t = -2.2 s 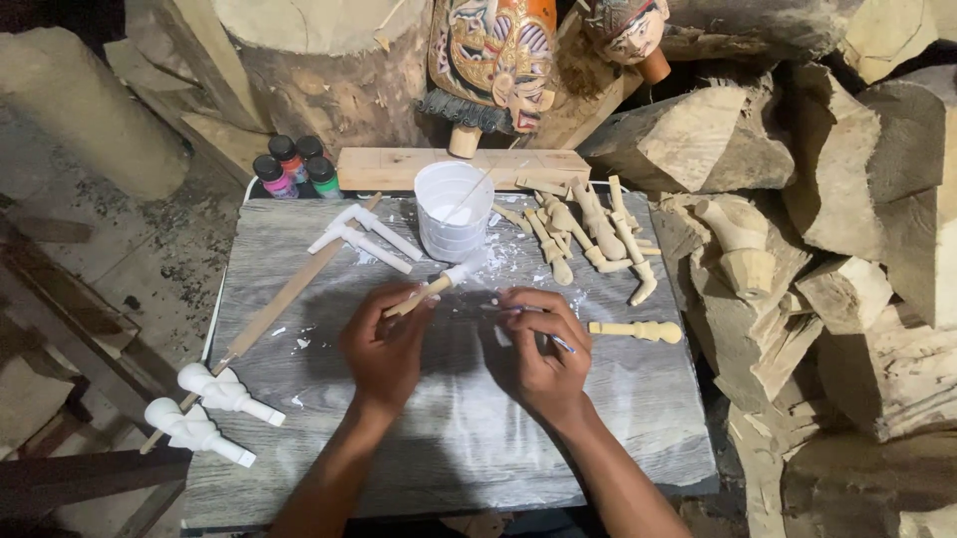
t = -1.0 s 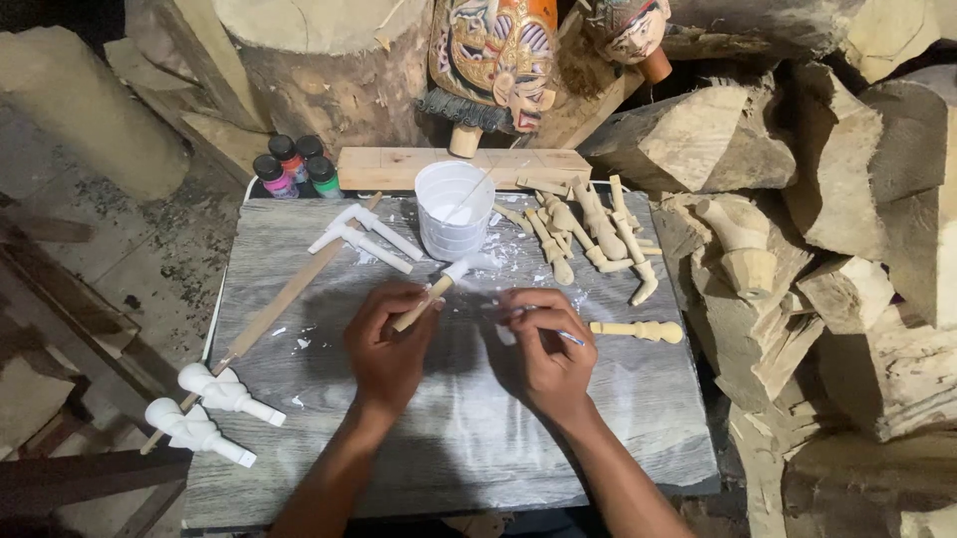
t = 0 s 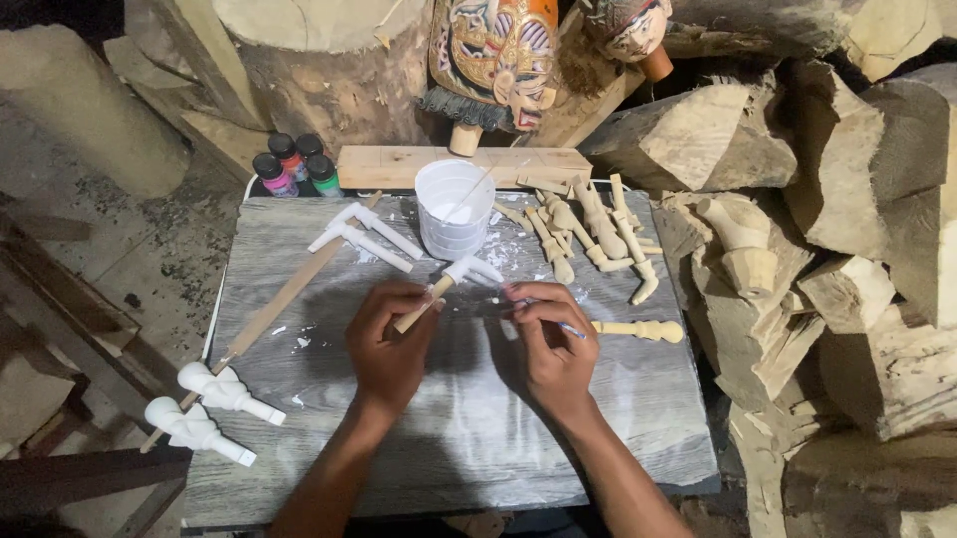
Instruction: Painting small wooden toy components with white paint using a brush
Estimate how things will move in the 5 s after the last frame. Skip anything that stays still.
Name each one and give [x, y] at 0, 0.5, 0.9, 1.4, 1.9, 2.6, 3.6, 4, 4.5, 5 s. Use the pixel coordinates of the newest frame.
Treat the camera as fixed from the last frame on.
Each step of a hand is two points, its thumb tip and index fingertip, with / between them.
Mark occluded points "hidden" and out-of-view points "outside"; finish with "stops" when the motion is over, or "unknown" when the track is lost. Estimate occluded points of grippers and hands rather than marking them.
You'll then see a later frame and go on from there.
thin blue paintbrush: [535, 309] [536, 310] [536, 308] [537, 306] [543, 318] [543, 318] [550, 325] [548, 321] [568, 321] [556, 329]
right hand: [518, 300]/[516, 321] [519, 301]/[516, 320] [519, 303]/[520, 320] [518, 302]/[519, 319] [521, 308]/[523, 331] [518, 311]/[521, 332] [530, 321]/[527, 343] [534, 316]/[533, 338] [557, 320]/[551, 338] [542, 324]/[541, 347]

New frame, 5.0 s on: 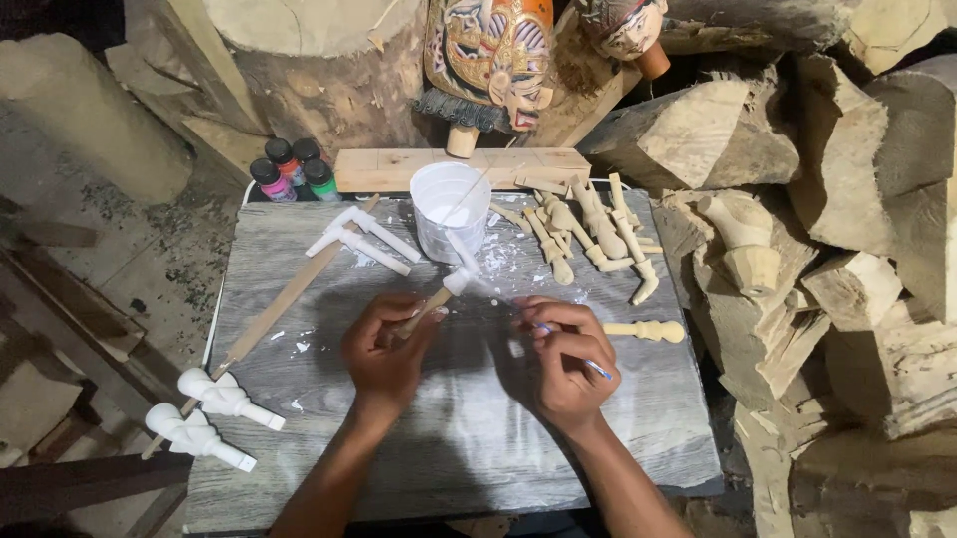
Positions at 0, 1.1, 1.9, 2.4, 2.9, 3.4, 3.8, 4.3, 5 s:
L-shaped wooden puppet limb, half white: [446, 291] [449, 292] [454, 294] [453, 295] [457, 294] [449, 287] [426, 271] [404, 257] [392, 271]
thin blue paintbrush: [550, 332] [550, 328] [551, 327] [555, 329] [551, 328] [532, 345] [539, 306] [555, 271] [470, 197]
left hand: [439, 313]/[422, 311] [442, 312]/[423, 315] [447, 313]/[428, 315] [443, 314]/[428, 315] [452, 319]/[433, 317] [438, 315]/[425, 311] [417, 303]/[411, 294] [393, 293]/[392, 281] [378, 289]/[369, 285]
right hand: [535, 327]/[535, 350] [534, 321]/[527, 346] [542, 323]/[539, 347] [543, 323]/[539, 347] [540, 323]/[538, 346] [518, 343]/[523, 361] [542, 305]/[554, 319] [545, 270]/[548, 261] [471, 210]/[467, 201]

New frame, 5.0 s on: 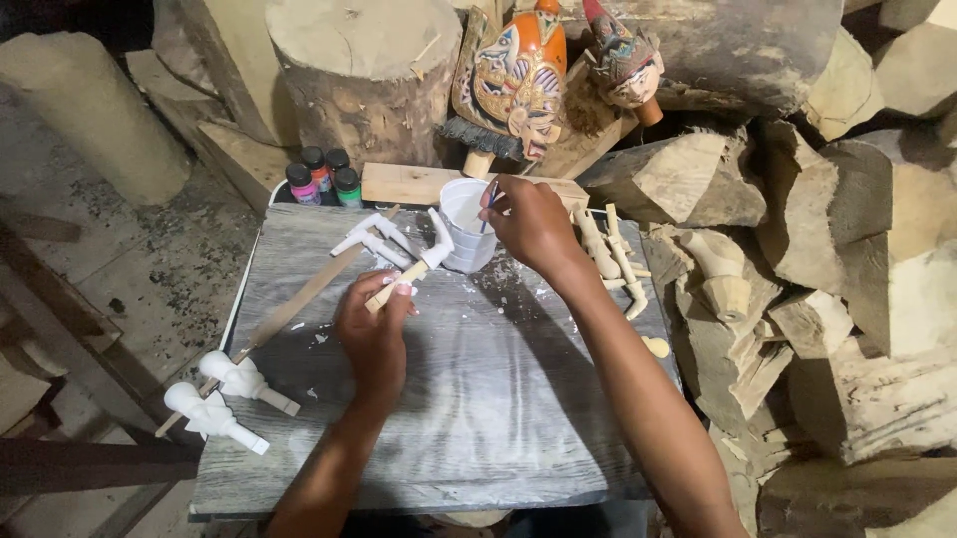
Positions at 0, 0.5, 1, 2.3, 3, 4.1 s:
L-shaped wooden puppet limb, half white: [417, 269] [443, 289] [453, 296] stops
thin blue paintbrush: [489, 206] [530, 180] [546, 201] [504, 168] [542, 197] [570, 220]
left hand: [405, 285]/[395, 282] [435, 287]/[409, 271] [444, 294]/[428, 283] stops
right hand: [490, 218]/[486, 209] [539, 178]/[545, 174] [549, 201]/[560, 196] [502, 158]/[498, 153] [533, 198]/[543, 192] [570, 214]/[584, 207]

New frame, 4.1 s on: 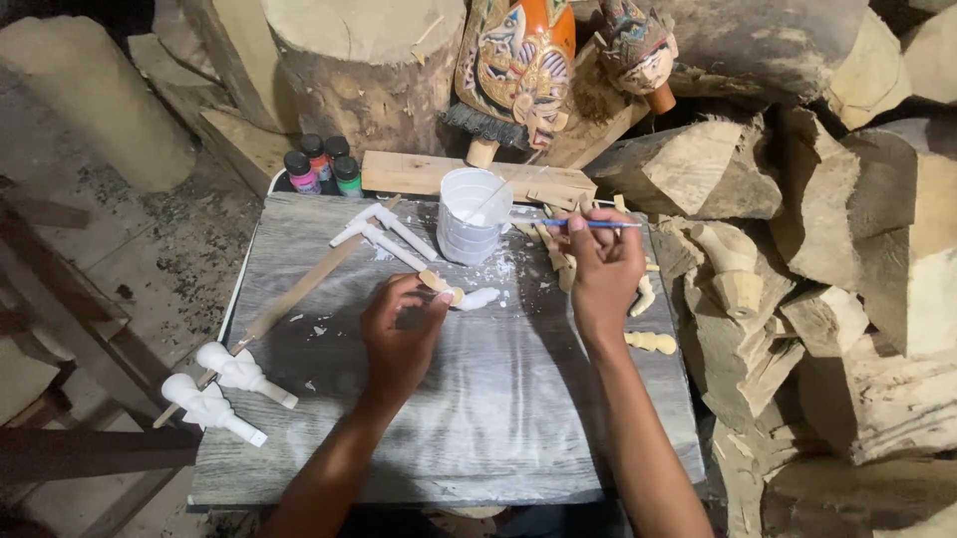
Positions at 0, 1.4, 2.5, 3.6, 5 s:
L-shaped wooden puppet limb, half white: [455, 294] [457, 300] [461, 306] [464, 313] [458, 304]
thin blue paintbrush: [576, 224] [524, 279] [526, 280] stops
left hand: [445, 294]/[429, 283] [456, 297]/[442, 288] [458, 302]/[455, 286] [452, 298]/[458, 279] [459, 303]/[445, 290]
right hand: [576, 219]/[591, 212] [526, 277]/[544, 252] [534, 277]/[550, 253] [533, 282]/[547, 258] [533, 283]/[548, 261]

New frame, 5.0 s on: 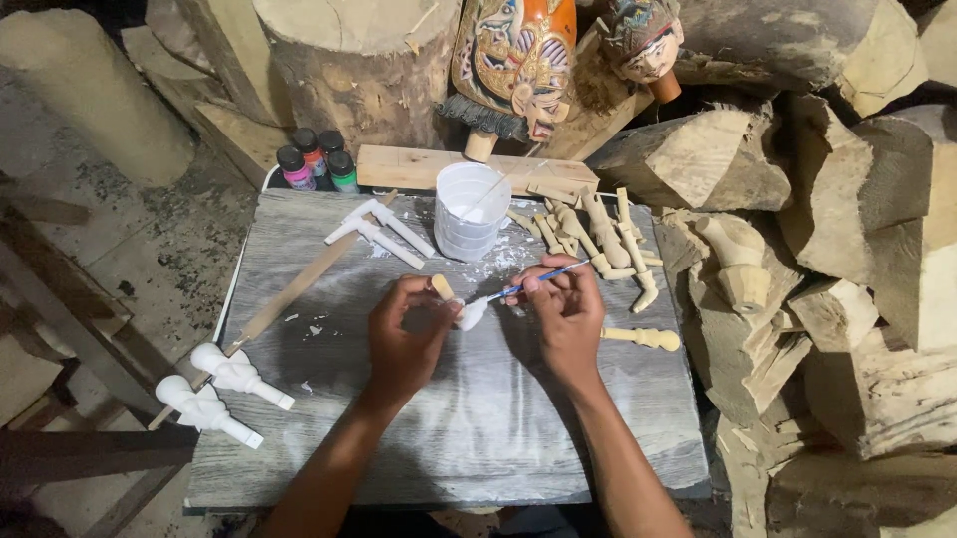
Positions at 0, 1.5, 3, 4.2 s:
right hand: [532, 281]/[547, 259] [518, 294]/[531, 272] stops

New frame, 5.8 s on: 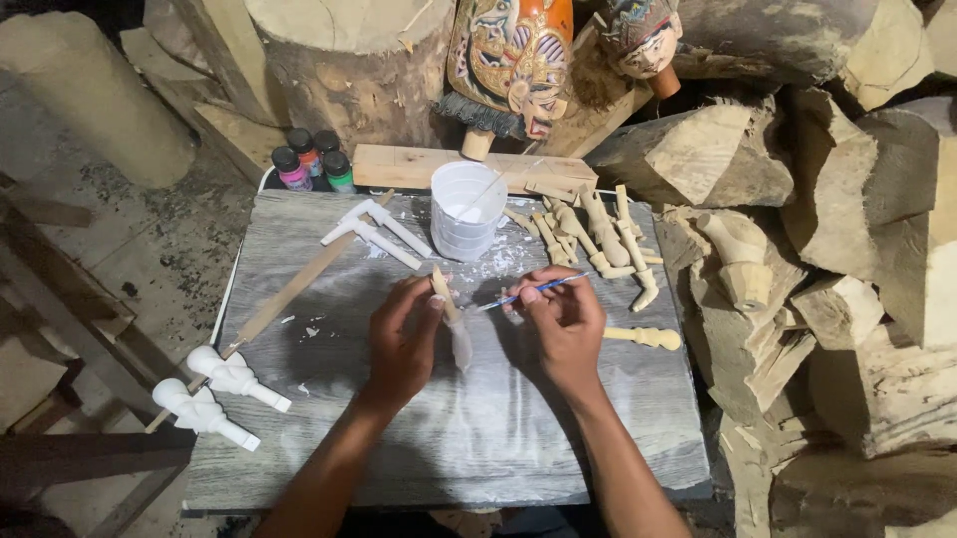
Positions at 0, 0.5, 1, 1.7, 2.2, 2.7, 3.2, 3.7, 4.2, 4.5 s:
left hand: [435, 296]/[448, 278] [434, 297]/[447, 280] [433, 298]/[446, 280] [431, 297]/[444, 278] [434, 298]/[447, 277] [430, 297]/[444, 276] [436, 297]/[448, 276] [446, 305]/[440, 287] [453, 307]/[435, 294] [454, 306]/[433, 298]
right hand: [528, 293]/[537, 276] [519, 300]/[527, 283] [521, 299]/[530, 283] [526, 296]/[534, 280] [526, 296]/[535, 279] [524, 296]/[532, 280] [521, 297]/[529, 280] [519, 303]/[528, 289] [520, 304]/[527, 292] [512, 308]/[521, 295]

